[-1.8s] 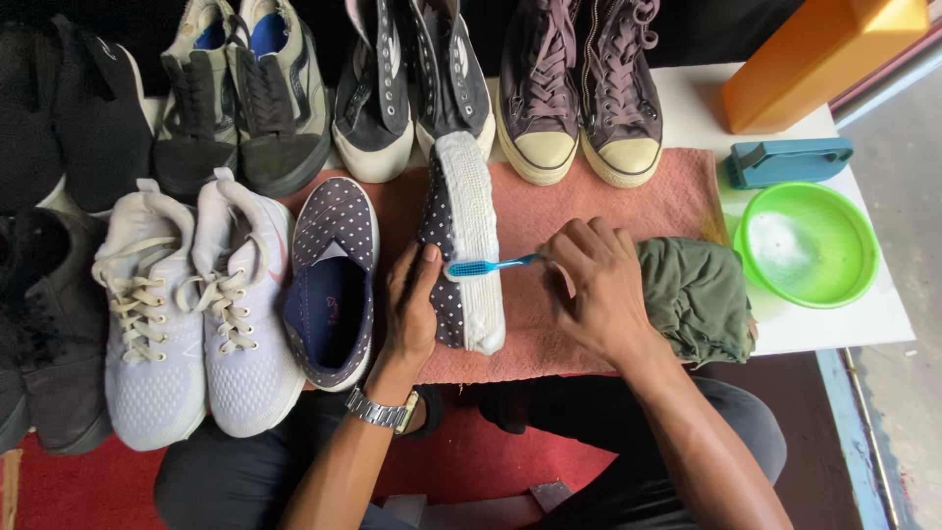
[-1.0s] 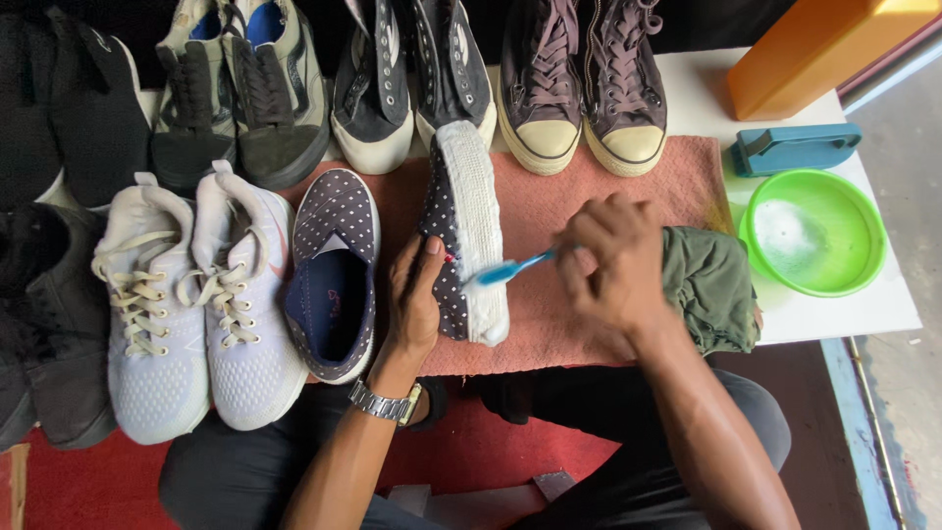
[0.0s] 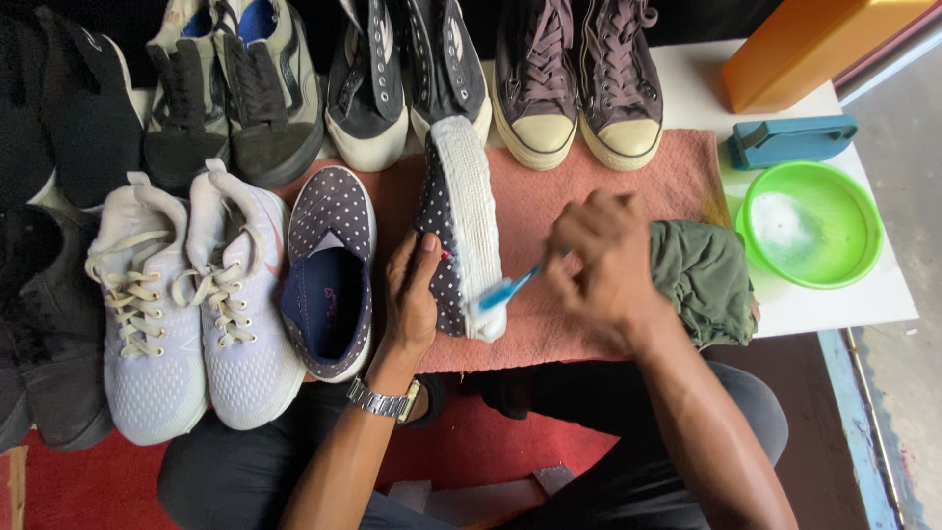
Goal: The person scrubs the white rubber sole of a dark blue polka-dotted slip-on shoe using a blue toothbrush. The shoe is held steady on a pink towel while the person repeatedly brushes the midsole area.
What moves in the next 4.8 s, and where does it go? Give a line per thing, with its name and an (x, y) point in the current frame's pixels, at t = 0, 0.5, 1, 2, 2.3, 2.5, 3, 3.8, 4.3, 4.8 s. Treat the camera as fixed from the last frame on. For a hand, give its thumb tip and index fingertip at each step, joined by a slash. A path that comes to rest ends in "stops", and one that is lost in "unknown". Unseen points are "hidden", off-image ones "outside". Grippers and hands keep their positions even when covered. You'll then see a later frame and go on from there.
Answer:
blue toothbrush: (523, 281) (518, 289) (516, 296) (520, 303) (507, 316) (528, 294) (530, 293) (515, 317) (508, 318) (515, 333)
left hand: (433, 237)/(445, 213) (435, 232)/(451, 239) (431, 233)/(449, 245) (432, 235)/(451, 231) (430, 239)/(447, 241) (432, 234)/(448, 250) (432, 237)/(448, 248) (435, 232)/(445, 258) (431, 236)/(443, 258) (428, 236)/(449, 228)
right hand: (552, 251)/(558, 258) (548, 260)/(555, 267) (541, 269)/(545, 269) (545, 270)/(546, 259) (532, 284)/(535, 275) (550, 260)/(557, 249) (550, 254)/(560, 249) (525, 281)/(532, 266) (516, 292)/(526, 273) (525, 308)/(554, 304)

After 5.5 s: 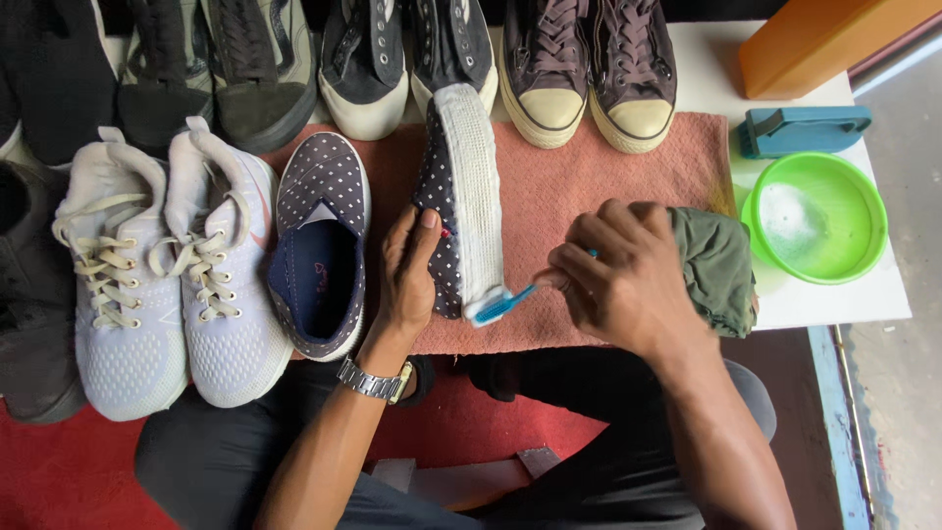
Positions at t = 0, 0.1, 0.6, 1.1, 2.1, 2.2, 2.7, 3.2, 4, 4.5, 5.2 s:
blue toothbrush: (524, 293) (504, 310) (514, 293) (512, 293) (511, 291) (535, 255) (534, 243) (525, 233) (532, 202) (528, 144) (504, 144)
left hand: (434, 211)/(445, 233) (435, 207)/(452, 223) (431, 216)/(448, 218) (440, 209)/(447, 237) (438, 204)/(450, 230) (436, 210)/(454, 207) (434, 217)/(451, 217) (435, 209)/(452, 221) (437, 205)/(452, 221) (414, 213)/(430, 208) (406, 205)/(427, 192)
right hand: (532, 268)/(559, 267) (517, 279)/(537, 269) (524, 264)/(556, 259) (519, 265)/(553, 263) (520, 266)/(550, 262) (546, 231)/(579, 231) (552, 216)/(573, 219) (549, 201)/(565, 212) (553, 178)/(574, 186) (564, 164)/(558, 174) (530, 185)/(518, 190)

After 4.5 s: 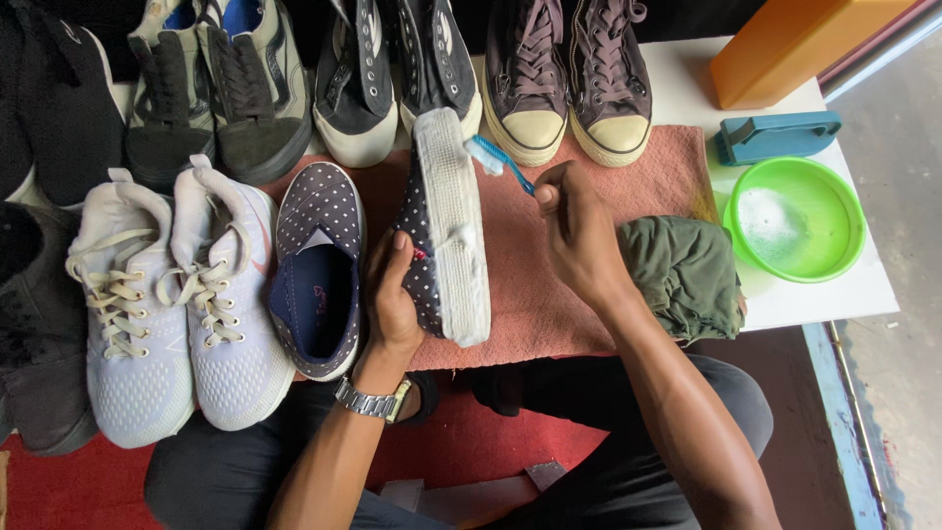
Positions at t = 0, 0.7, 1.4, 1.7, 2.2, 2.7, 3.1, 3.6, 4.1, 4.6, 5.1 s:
dark blue polka-dot slip-on shoe: (445, 228) (446, 232) (441, 228) (442, 229) (455, 238) (457, 237) (461, 237) stops
blue toothbrush: (511, 165) (489, 166) (498, 269) (505, 303) (505, 157) (507, 174) (523, 144) (524, 177) (527, 183) (521, 168) (528, 194)
left hand: (405, 235)/(421, 229) (398, 228)/(417, 214) (391, 229)/(402, 212) (394, 236)/(407, 219) (410, 238)/(426, 227) (417, 239)/(422, 256) (427, 237)/(428, 271) (427, 241)/(423, 272) (431, 243)/(425, 268) (437, 252)/(433, 276) (441, 251)/(435, 276)
right hand: (545, 183)/(541, 192) (515, 204)/(504, 208) (523, 265)/(524, 276) (534, 288)/(537, 302) (526, 196)/(511, 199) (523, 216)/(510, 221) (557, 171)/(546, 174) (552, 180)/(561, 187) (564, 181)/(567, 189) (546, 161)/(560, 177) (546, 178)/(564, 192)

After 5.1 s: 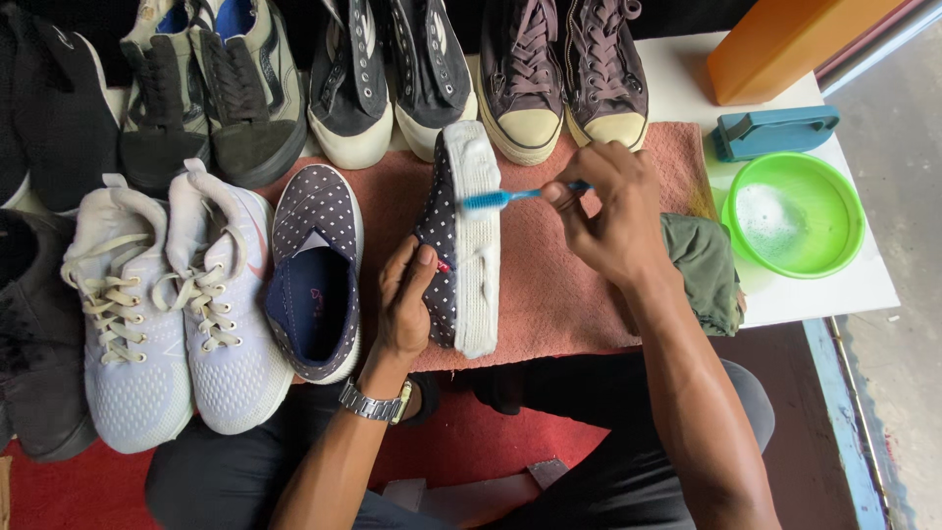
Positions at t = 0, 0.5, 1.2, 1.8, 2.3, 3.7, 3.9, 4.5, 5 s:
blue toothbrush: (523, 194) (511, 207) (518, 208) (510, 222) (503, 236) (507, 252) (508, 241) (505, 264) (505, 263)
left hand: (437, 252)/(431, 277) (429, 243)/(425, 272) (423, 243)/(427, 261) (423, 239)/(421, 266) (429, 235)/(425, 260) (424, 237)/(427, 264) (426, 235)/(428, 264) (431, 235)/(433, 266) (420, 237)/(423, 262)
right hand: (540, 178)/(559, 191) (525, 196)/(546, 207) (535, 200)/(552, 204) (525, 213)/(551, 220) (519, 225)/(543, 231) (519, 241)/(545, 247) (524, 232)/(549, 238) (517, 255)/(538, 257) (519, 253)/(542, 255)

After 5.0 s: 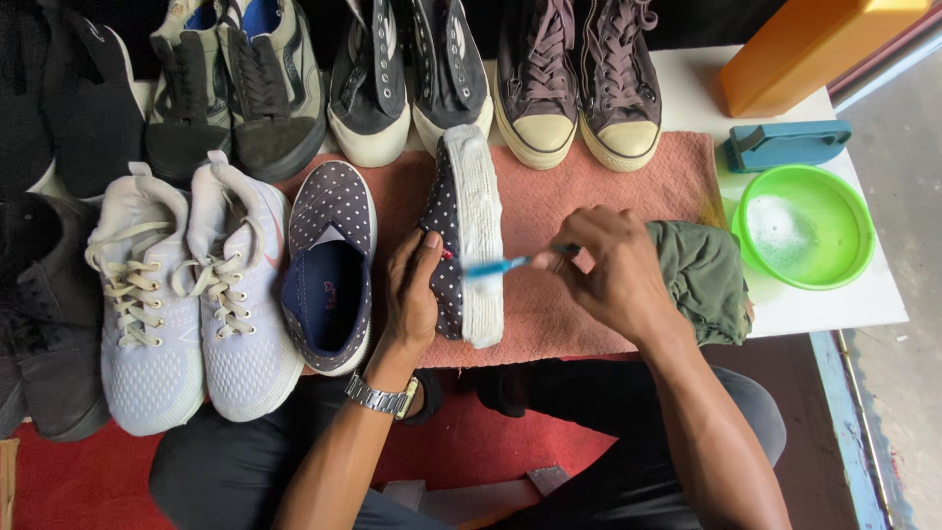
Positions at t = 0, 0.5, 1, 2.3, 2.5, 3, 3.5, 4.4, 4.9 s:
blue toothbrush: (517, 262) (521, 266) (519, 274) (518, 291) (518, 295) (517, 306) (517, 312) (527, 285) (527, 297)
right hand: (530, 253)/(553, 256) (536, 259)/(557, 259) (531, 266)/(554, 269) (530, 285)/(551, 285) (526, 286)/(552, 286) (522, 296)/(552, 295) (525, 302)/(554, 298) (538, 280)/(568, 276) (542, 286)/(570, 279)

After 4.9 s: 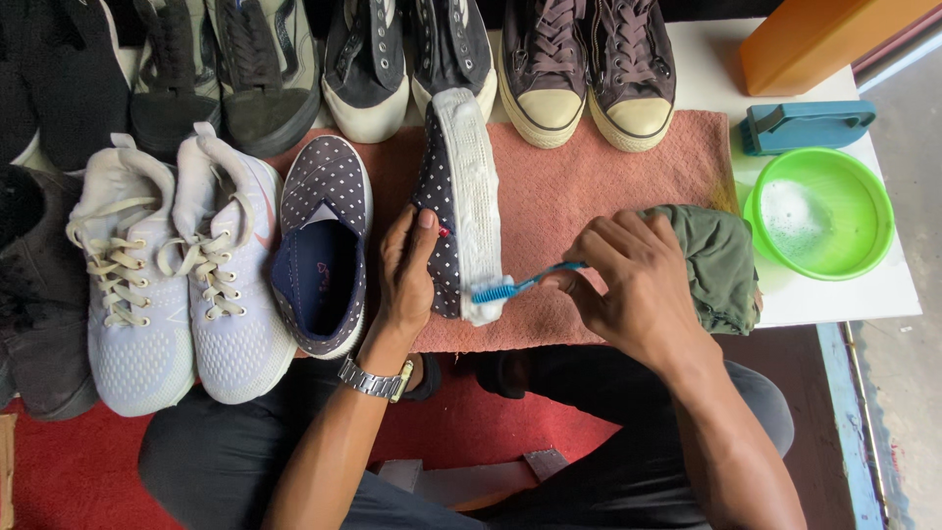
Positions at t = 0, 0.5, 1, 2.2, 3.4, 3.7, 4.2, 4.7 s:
blue toothbrush: (528, 283) (525, 291) (520, 278) (507, 240) (509, 185) (518, 150) (513, 121) (509, 103)
left hand: (431, 210)/(431, 244) (430, 210)/(432, 244) (430, 210)/(434, 242) (425, 204)/(443, 231) (426, 214)/(450, 220) (424, 214)/(441, 231) (428, 212)/(449, 223) (430, 213)/(453, 212)
right hand: (544, 271)/(573, 265) (559, 280)/(572, 275) (535, 265)/(561, 266) (514, 235)/(538, 226) (518, 181)/(543, 178) (532, 143)/(556, 145) (525, 116)/(555, 121) (521, 101)/(546, 103)

